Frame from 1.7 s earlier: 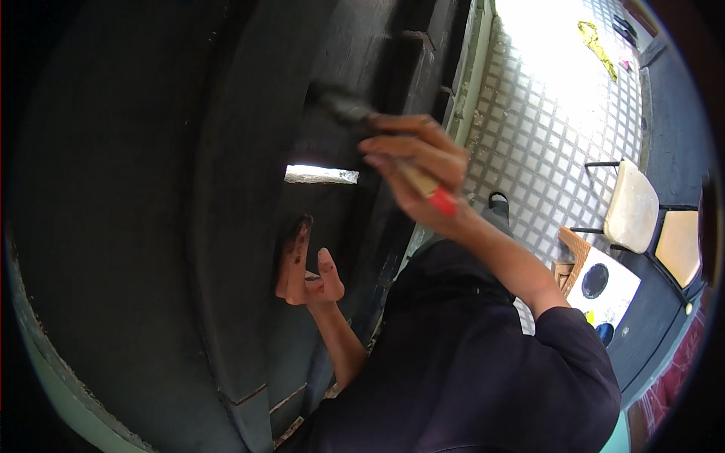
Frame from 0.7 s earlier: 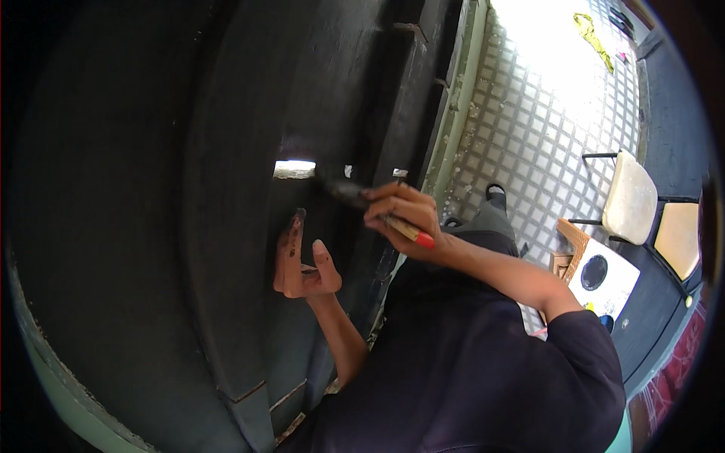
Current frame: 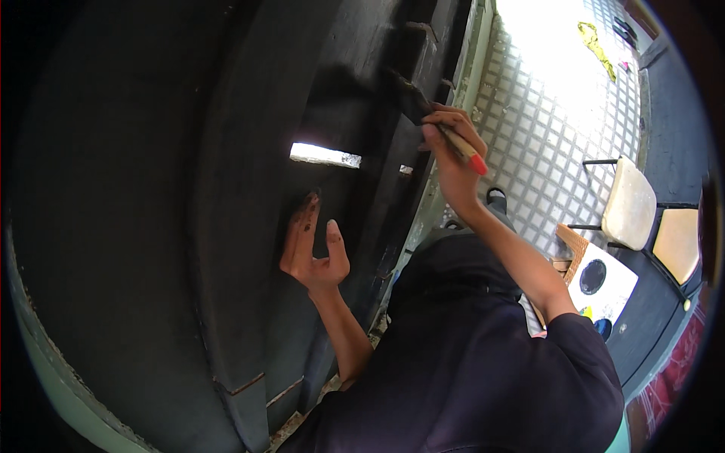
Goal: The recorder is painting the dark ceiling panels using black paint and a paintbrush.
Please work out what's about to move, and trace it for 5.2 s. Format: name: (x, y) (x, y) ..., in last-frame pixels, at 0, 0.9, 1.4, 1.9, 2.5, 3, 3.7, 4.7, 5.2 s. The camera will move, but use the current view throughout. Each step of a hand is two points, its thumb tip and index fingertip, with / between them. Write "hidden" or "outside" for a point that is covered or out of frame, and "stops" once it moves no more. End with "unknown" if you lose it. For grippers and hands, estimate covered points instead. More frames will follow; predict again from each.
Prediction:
paintbrush with red-tipped wooden handle: (437, 122) (508, 113) (480, 187) (548, 308) (568, 344) (595, 346) (591, 287) (583, 293) (581, 285)
left hand: (326, 220)/(316, 197) (437, 228)/(422, 220) (530, 250)/(511, 257) (591, 280)/(586, 290) (596, 294)/(599, 299) (595, 301)/(604, 302) (593, 252)/(599, 251) stops
right hand: (417, 142)/(421, 135) (513, 100)/(509, 102) (476, 183)/(474, 183) (541, 316)/(539, 314) (566, 350)/(562, 348) (598, 346)/(592, 347) (591, 284)/(595, 290) (588, 287)/(587, 290) (582, 283)/(582, 286)

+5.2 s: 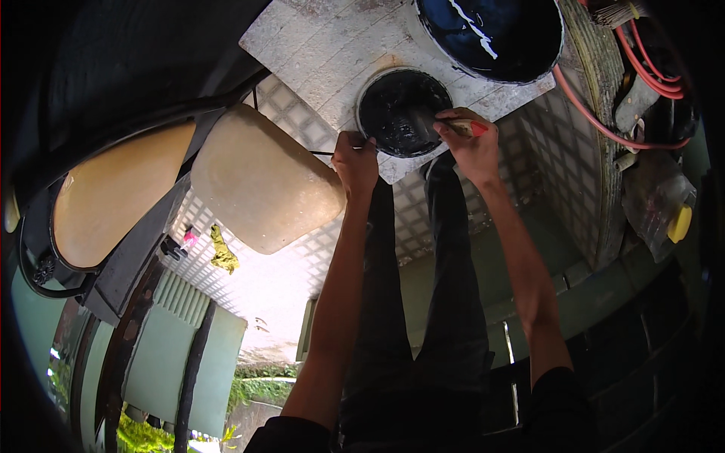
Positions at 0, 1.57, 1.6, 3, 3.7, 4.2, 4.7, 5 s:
paintbrush with red-tipped wooden handle: (444, 122) (441, 117) (446, 119) (402, 173) (460, 116) (461, 135) (415, 158) (404, 177)
right hand: (438, 126)/(440, 118) (425, 112)/(426, 110) (429, 113)/(431, 111) (404, 183)/(393, 170) (444, 116)/(447, 109) (454, 128)/(456, 123) (414, 165)/(406, 145) (402, 182)/(399, 166)

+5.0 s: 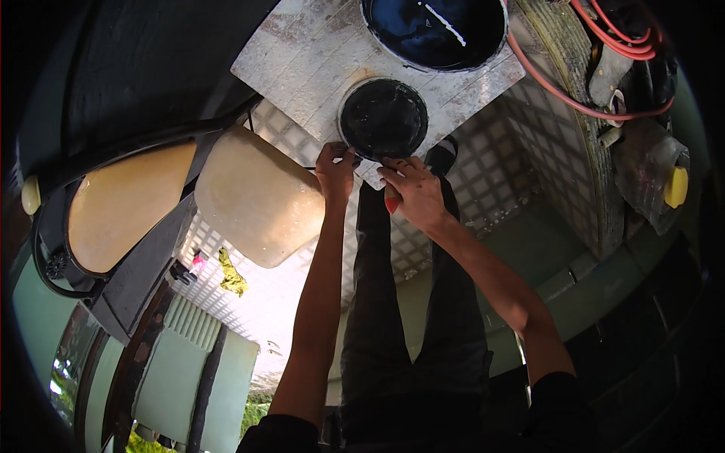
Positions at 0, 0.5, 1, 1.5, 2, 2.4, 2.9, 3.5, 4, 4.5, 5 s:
paintbrush with red-tipped wooden handle: (391, 179) (510, 188) (564, 336) (539, 365) (571, 379) (574, 389) (575, 430) (590, 452) hidden outside hidden
small dark gray handheld tool: hidden hidden (306, 220) (468, 328) (604, 405) (627, 381) (681, 339) (676, 344) (672, 349) (670, 347) (674, 341)
left hand: (352, 148)/(347, 147) (346, 216)/(346, 213) (310, 207)/(313, 201) (463, 220)/(470, 210) (602, 405)/(609, 401) (622, 384)/(627, 380) (677, 344)/(682, 341) (671, 349)/(679, 345) (668, 352)/(672, 353) (667, 349)/(672, 349) (670, 343)/(672, 347)
right hand: (390, 184)/(384, 169) (531, 195)/(522, 181) (572, 343)/(569, 334) (539, 375)/(542, 365) (568, 389)/(571, 375) (568, 398)/(569, 389) (574, 433)/(573, 428) (594, 450)/outside unknown

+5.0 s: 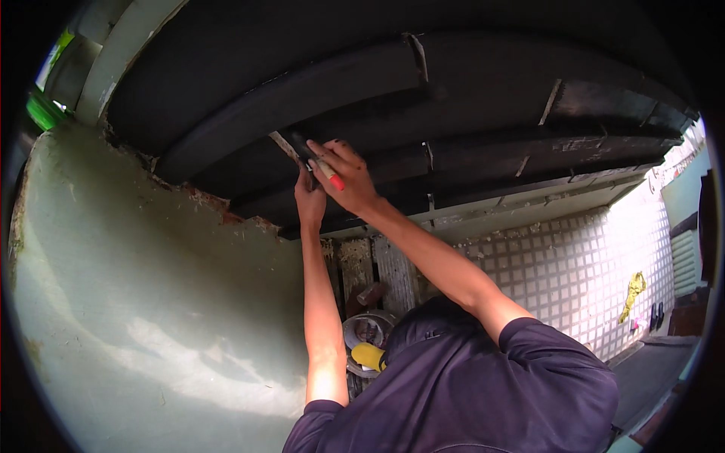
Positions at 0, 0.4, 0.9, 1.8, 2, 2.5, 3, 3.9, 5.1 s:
paintbrush with red-tipped wooden handle: (318, 163) (532, 123) (324, 160) (378, 150) (472, 127) (393, 150) (362, 185) (330, 157) (318, 172)
small dark gray handheld tool: (309, 179) (314, 175) (314, 175) (311, 174) (316, 175) (321, 177) (352, 212) (479, 150) (489, 149)
left hand: (323, 186)/(304, 158) (316, 182)/(299, 158) (325, 181)/(305, 159) (321, 179)/(299, 159) (321, 179)/(299, 161) (326, 183)/(304, 162) (358, 208)/(342, 200) (331, 143)/(318, 142) (320, 151)/(309, 152)
right hand: (320, 159)/(317, 139) (521, 118)/(527, 111) (326, 158)/(322, 138) (378, 148)/(379, 128) (459, 121)/(462, 112) (388, 150)/(383, 135) (354, 191)/(352, 177) (468, 154)/(454, 143) (477, 153)/(464, 148)

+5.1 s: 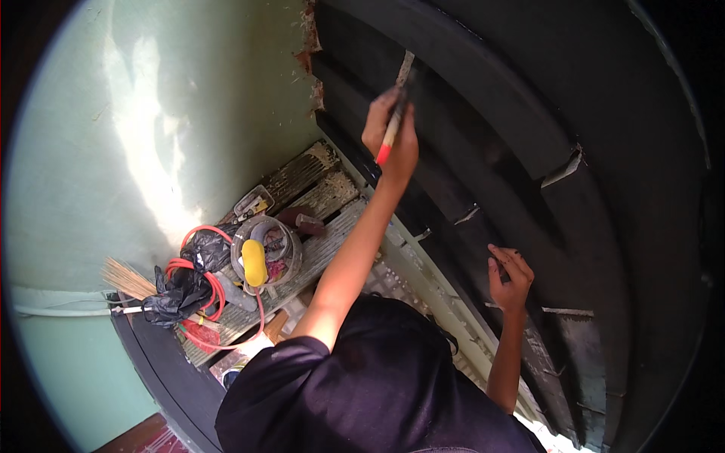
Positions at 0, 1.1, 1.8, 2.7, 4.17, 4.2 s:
paintbrush with red-tipped wooden handle: (395, 118) (404, 118) (445, 138) (475, 220) (461, 202) (449, 184)
left hand: (417, 109)/(410, 99) (424, 112)/(414, 106) (452, 127)/(442, 121) (492, 205)/(487, 198) (482, 208)/(476, 199) (472, 189)/(465, 180)

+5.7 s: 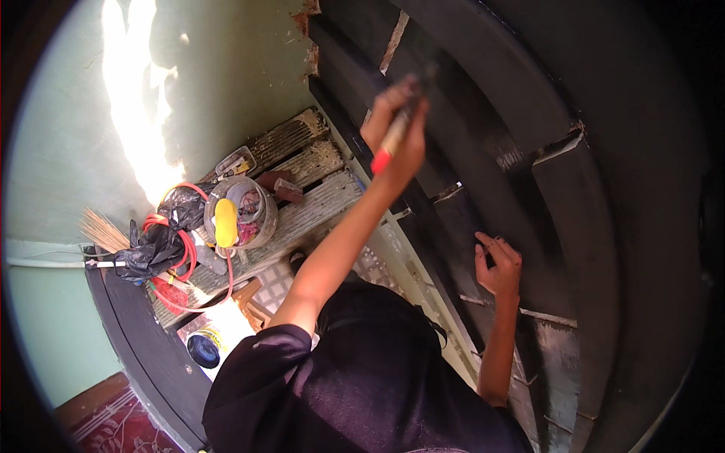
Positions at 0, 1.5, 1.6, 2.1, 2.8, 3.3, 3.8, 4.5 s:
paintbrush with red-tipped wooden handle: (402, 119) (494, 293) (492, 292) (487, 323) (499, 263) (528, 328) (495, 254) (521, 304)
small dark gray handheld tool: (488, 258) (484, 323) (485, 324) hidden hidden hidden hidden hidden
left hand: (421, 98)/(408, 90) (500, 291)/(504, 282) (493, 296)/(504, 283) (456, 337)/(492, 318) (366, 65)/(362, 41) (367, 63)/(368, 42) (380, 68)/(389, 52) (379, 65)/(386, 53)
right hand: (481, 247)/(480, 234) (479, 302)/(490, 292) (481, 307)/(503, 297) (477, 309)/(497, 314) (508, 263)/(525, 275) (539, 310)/(543, 319) (503, 243)/(515, 252) (527, 298)/(537, 308)

